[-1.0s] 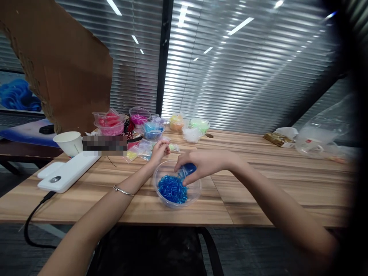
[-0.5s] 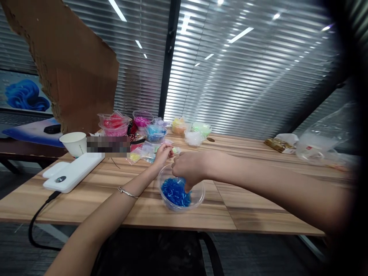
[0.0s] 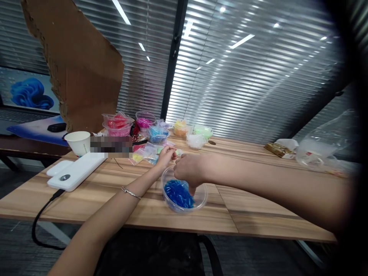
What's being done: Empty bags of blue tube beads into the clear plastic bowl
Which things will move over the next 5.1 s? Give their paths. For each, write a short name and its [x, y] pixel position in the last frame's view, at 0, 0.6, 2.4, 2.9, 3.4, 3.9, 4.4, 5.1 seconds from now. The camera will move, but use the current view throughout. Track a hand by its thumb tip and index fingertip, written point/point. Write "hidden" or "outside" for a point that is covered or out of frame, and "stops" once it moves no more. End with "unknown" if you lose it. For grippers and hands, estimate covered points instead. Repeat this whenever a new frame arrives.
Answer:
small clear bag of blue tube beads: hidden hidden [192, 128] [191, 138] [195, 138] hidden hidden hidden
right hand: [195, 193]/[190, 183] [194, 192]/[188, 181] [188, 134]/[189, 125] [191, 140]/[191, 136] [194, 132]/[195, 129] [165, 132]/[166, 129] [163, 134]/[165, 131] [161, 133]/[162, 129]

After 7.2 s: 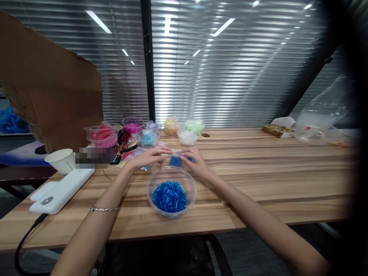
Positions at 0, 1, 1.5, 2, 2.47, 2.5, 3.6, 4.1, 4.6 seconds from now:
small clear bag of blue tube beads: [175, 161] [177, 162] [175, 163] [175, 165] hidden hidden [178, 160] [182, 160] [185, 159]
left hand: [167, 158]/[174, 154] [175, 163]/[177, 159] [177, 167]/[178, 163] [177, 164]/[175, 166] [176, 164]/[172, 167] [175, 164]/[172, 167] [171, 158]/[170, 162] [172, 154]/[173, 161] [173, 155]/[173, 161]
right hand: [181, 157]/[179, 155] [179, 161]/[176, 165] [178, 161]/[180, 165] [176, 164]/[180, 169] [174, 163]/[179, 169] [175, 162]/[179, 168] [174, 165]/[175, 156] [181, 156]/[180, 155] [186, 162]/[179, 157]

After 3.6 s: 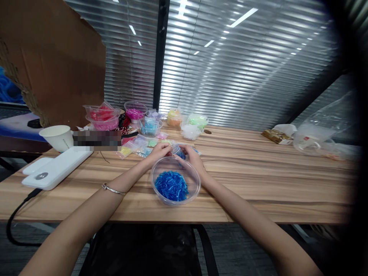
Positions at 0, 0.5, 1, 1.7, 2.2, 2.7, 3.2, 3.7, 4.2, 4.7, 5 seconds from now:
small clear bag of blue tube beads: [179, 152] [184, 153] [189, 151] [180, 157] [188, 143] [194, 134] [198, 127] hidden hidden hidden hidden
left hand: [172, 148]/[170, 153] [174, 145]/[173, 152] [175, 146]/[174, 152] [175, 149]/[174, 153] [176, 150]/[174, 154] [175, 151]/[175, 155] [176, 152]/[176, 156] [176, 152]/[176, 157] [175, 148]/[175, 153] [172, 148]/[172, 146] [172, 148]/[172, 146]
right hand: [176, 156]/[176, 147] [184, 148]/[182, 147] [189, 154]/[183, 148] [186, 165]/[175, 166] [189, 159]/[162, 172] [186, 164]/[178, 169] [197, 121]/[193, 117] unknown

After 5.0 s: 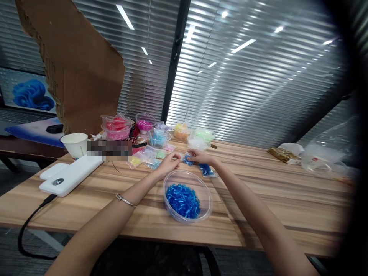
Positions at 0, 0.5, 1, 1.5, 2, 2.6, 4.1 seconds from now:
left hand: [181, 161]/[180, 159] [181, 163]/[182, 158] [183, 157]/[180, 152] [182, 158]/[178, 160] [189, 164]/[183, 168] [186, 161]/[182, 165] [183, 159]/[181, 163]
right hand: [188, 159]/[188, 153] [188, 158]/[187, 154] [186, 155]/[188, 153] [189, 161]/[190, 166] [185, 166]/[191, 169] [188, 162]/[190, 167] [186, 167]/[184, 158]

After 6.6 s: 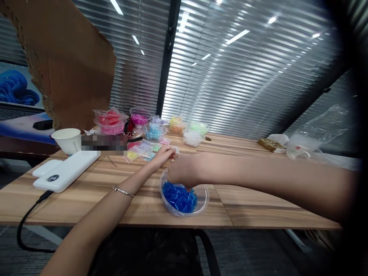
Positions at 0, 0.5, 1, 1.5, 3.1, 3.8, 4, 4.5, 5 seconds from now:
small clear bag of blue tube beads: hidden hidden [186, 157] [198, 122] hidden hidden hidden hidden hidden
small clear bag of blue tube beads: [202, 161] [202, 161] [202, 161] [202, 161] [202, 161] [199, 161] [196, 158] [181, 154] [184, 156]
right hand: [185, 190]/[184, 184] [183, 186]/[181, 181] [189, 168]/[184, 159] [200, 123]/[202, 115] unknown

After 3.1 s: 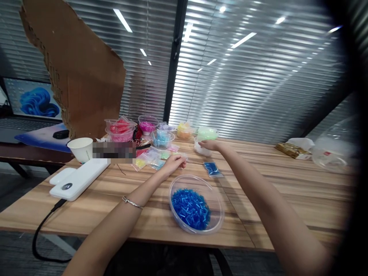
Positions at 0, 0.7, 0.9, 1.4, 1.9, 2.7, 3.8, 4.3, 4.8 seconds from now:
small clear bag of blue tube beads: [212, 169] [212, 170] [208, 166] [193, 162] [197, 165] [201, 164] [201, 161] stops
left hand: [187, 159]/[186, 164] [187, 158]/[186, 164] [188, 159]/[186, 164] [190, 162]/[186, 157] [190, 161]/[187, 159] [195, 172]/[193, 171] [194, 165]/[190, 166] stops

